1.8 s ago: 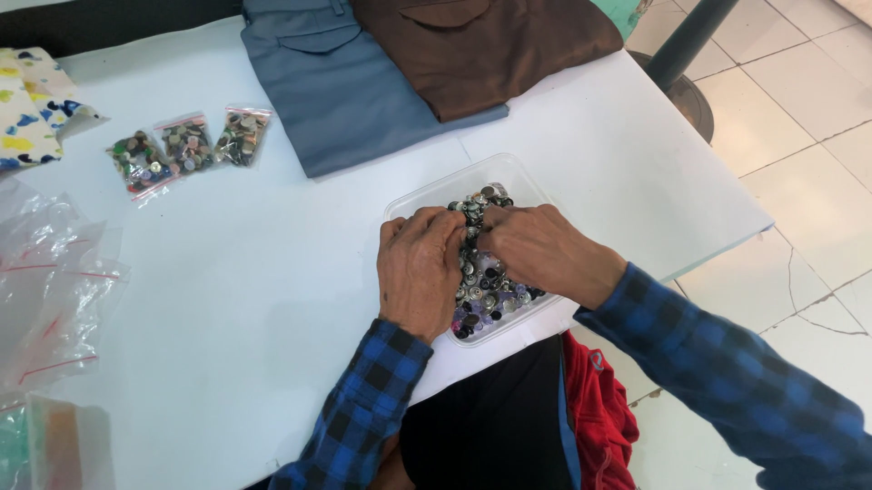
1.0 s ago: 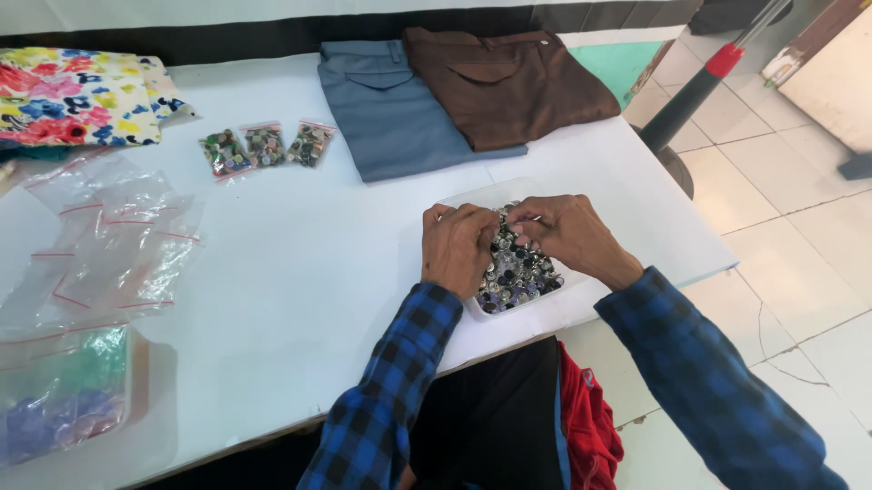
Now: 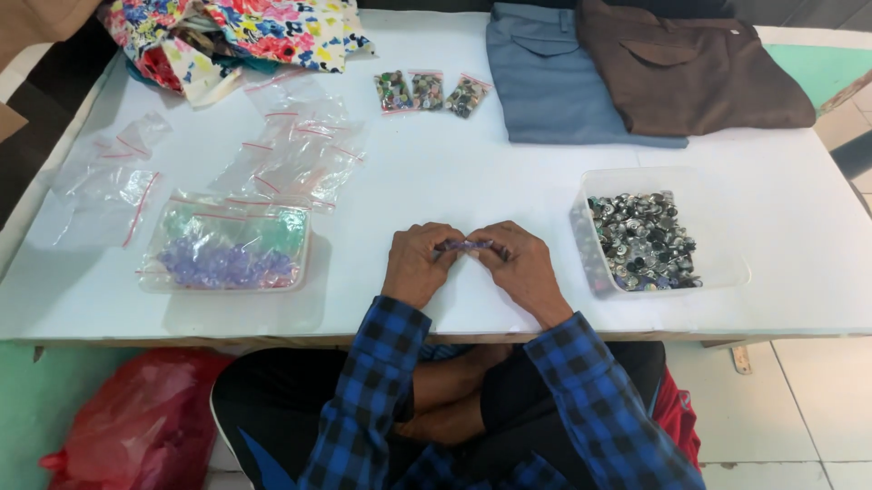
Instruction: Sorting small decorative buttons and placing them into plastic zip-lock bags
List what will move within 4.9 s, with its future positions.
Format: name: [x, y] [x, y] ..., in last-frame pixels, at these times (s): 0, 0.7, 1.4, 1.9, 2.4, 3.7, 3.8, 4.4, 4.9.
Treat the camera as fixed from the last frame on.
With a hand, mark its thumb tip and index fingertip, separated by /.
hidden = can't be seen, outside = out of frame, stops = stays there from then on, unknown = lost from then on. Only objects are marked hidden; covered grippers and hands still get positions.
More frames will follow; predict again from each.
left hand: [457, 251]/[467, 243] [459, 257]/[462, 222] [435, 254]/[450, 231] [429, 248]/[437, 231] [426, 249]/[432, 231] [608, 208]/[623, 197] [608, 204]/[623, 196] [620, 197]/[630, 193] [598, 217]/[629, 202]
right hand: [476, 248]/[470, 237] [472, 252]/[466, 232] [513, 243]/[498, 207] [508, 247]/[497, 212] [501, 248]/[491, 220] [697, 248]/[658, 240] [662, 236]/[637, 230] [665, 247]/[643, 242] [704, 289]/[674, 294]

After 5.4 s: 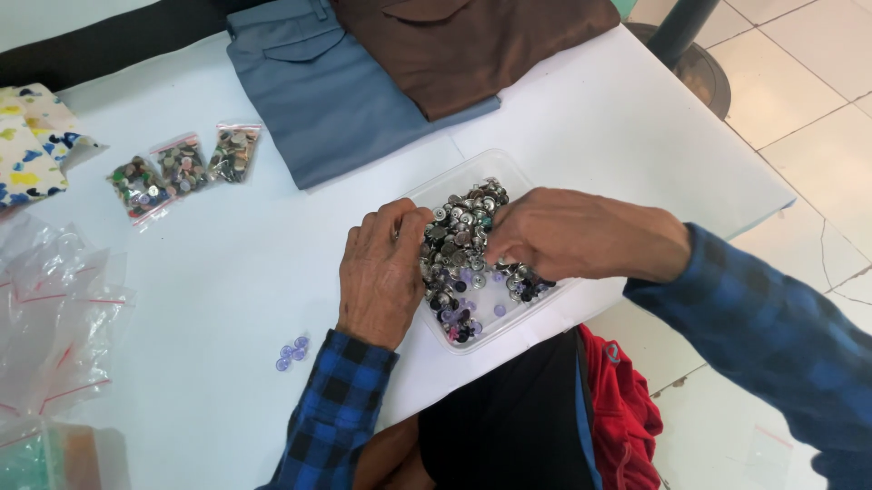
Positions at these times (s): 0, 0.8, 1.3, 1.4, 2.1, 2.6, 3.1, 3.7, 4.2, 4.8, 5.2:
translucent purple buttons: hidden hidden hidden hidden hidden hidden hidden [475, 239] [261, 387] [276, 374] [281, 372]
translucent purple buttons: hidden hidden hidden hidden [495, 249] [496, 247] [497, 247] [492, 236] [325, 398] [294, 375] [291, 377]
left hand: [410, 246]/[428, 222] [434, 267]/[445, 252] [454, 257]/[443, 263] [453, 251]/[439, 267] [452, 260]/[448, 263] [461, 254]/[464, 237] [470, 270]/[458, 269] [480, 246]/[479, 239] [287, 373]/[257, 375] [286, 384]/[269, 364] [285, 382]/[278, 358]
right hand: [509, 260]/[505, 270] [481, 277]/[486, 280] [495, 256]/[494, 255] [496, 252]/[493, 252] [488, 252]/[488, 251] [492, 249]/[490, 252] [493, 253]/[494, 253] [489, 241]/[484, 234] [326, 413]/[316, 391] [299, 382]/[280, 357] [290, 388]/[268, 350]

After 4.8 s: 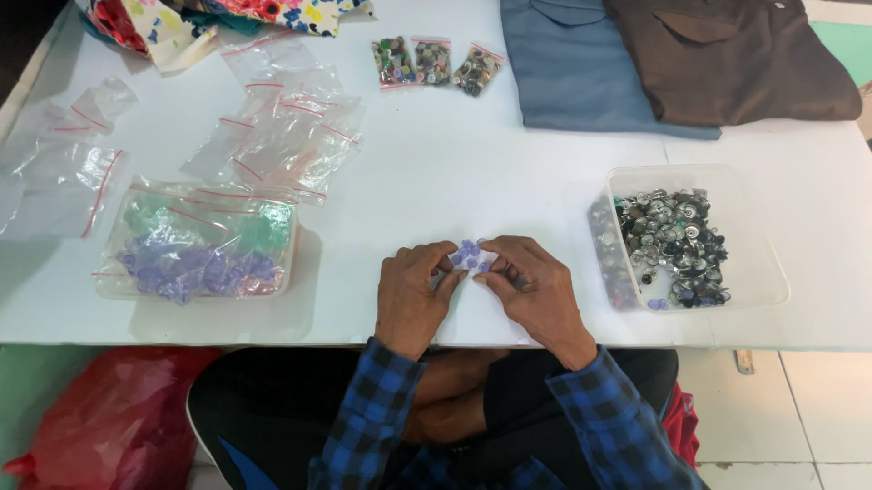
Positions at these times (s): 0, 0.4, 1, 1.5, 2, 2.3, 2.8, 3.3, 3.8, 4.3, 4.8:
left hand: [459, 272]/[457, 250] [462, 270]/[461, 249] [463, 268]/[462, 248] [462, 268]/[461, 250] [464, 268]/[461, 251] [463, 270]/[460, 249] [483, 267]/[472, 234] [645, 235]/[673, 226] [640, 235]/[659, 232] [643, 262]/[640, 271] [626, 260]/[625, 261]
right hand: [481, 274]/[482, 245] [474, 275]/[473, 236] [483, 277]/[472, 235] [487, 271]/[474, 242] [485, 271]/[475, 239] [486, 272]/[479, 235] [519, 301]/[525, 270] [646, 253]/[637, 261] [694, 231]/[682, 233] [723, 240]/[699, 244] [674, 285]/[676, 283]

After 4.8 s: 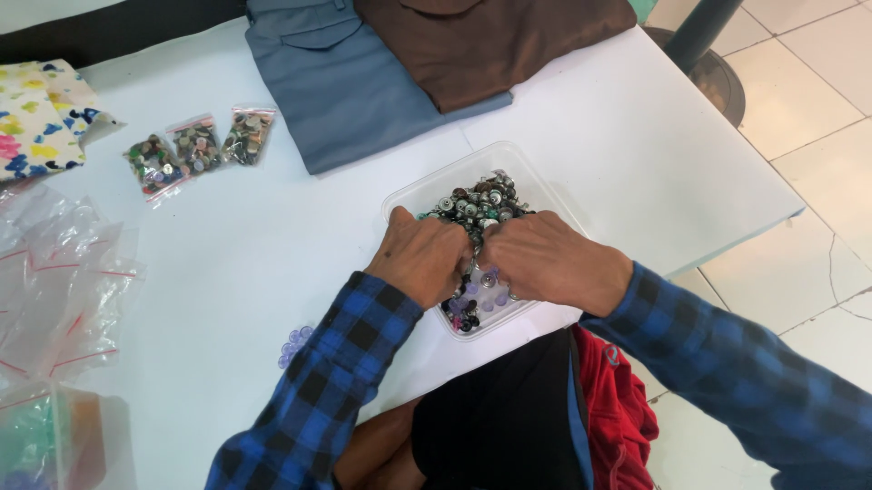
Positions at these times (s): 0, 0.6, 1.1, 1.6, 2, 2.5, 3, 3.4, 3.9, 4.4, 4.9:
small clear zip-lock bag: hidden hidden hidden hidden hidden hidden hidden [94, 285] [63, 223] [171, 293] [182, 265]
translucent purple button: hidden hidden [380, 281] [278, 361] [277, 357] [271, 363] hidden hidden hidden hidden hidden
translucent purple button: hidden hidden [410, 284] [288, 370] [290, 363] [280, 370] hidden hidden hidden hidden hidden
left hand: [453, 275]/[448, 278] [479, 271]/[474, 275] [386, 284]/[381, 274] [285, 372]/[274, 358] [293, 363]/[279, 343] [276, 371]/[245, 342] [164, 380]/[132, 350] [159, 368]/[141, 343] [163, 364]/[140, 344] [168, 306]/[163, 294] [171, 290]/[161, 296]
right hand: [504, 282]/[507, 278] [499, 261]/[507, 272] [413, 291]/[411, 271] [296, 368]/[287, 365] [290, 374]/[271, 335] [274, 387]/[267, 329] [99, 324]/[85, 309] [87, 279]/[76, 281] [69, 232]/[52, 218] [155, 285]/[160, 275] [186, 296]/[180, 259]

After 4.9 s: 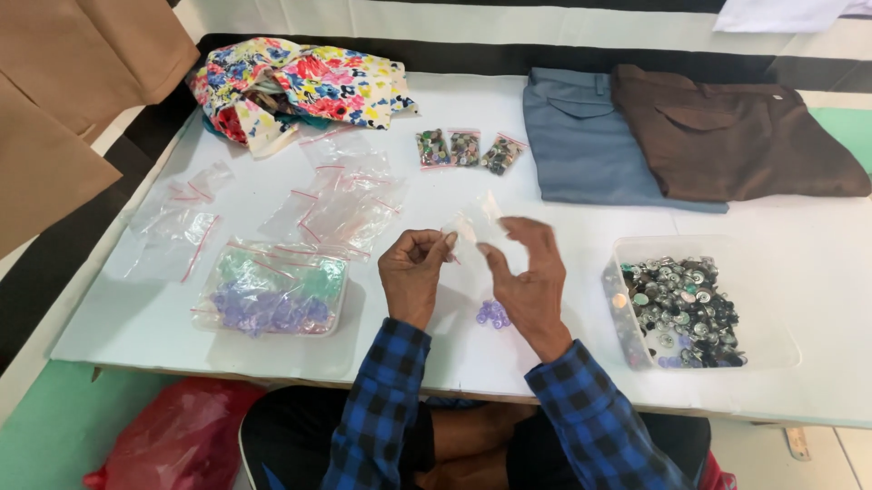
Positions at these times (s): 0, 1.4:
small clear zip-lock bag: [473, 223] [492, 283]
left hand: [457, 236]/[448, 237] [477, 297]/[481, 292]
right hand: [484, 244]/[503, 218] [513, 296]/[511, 288]

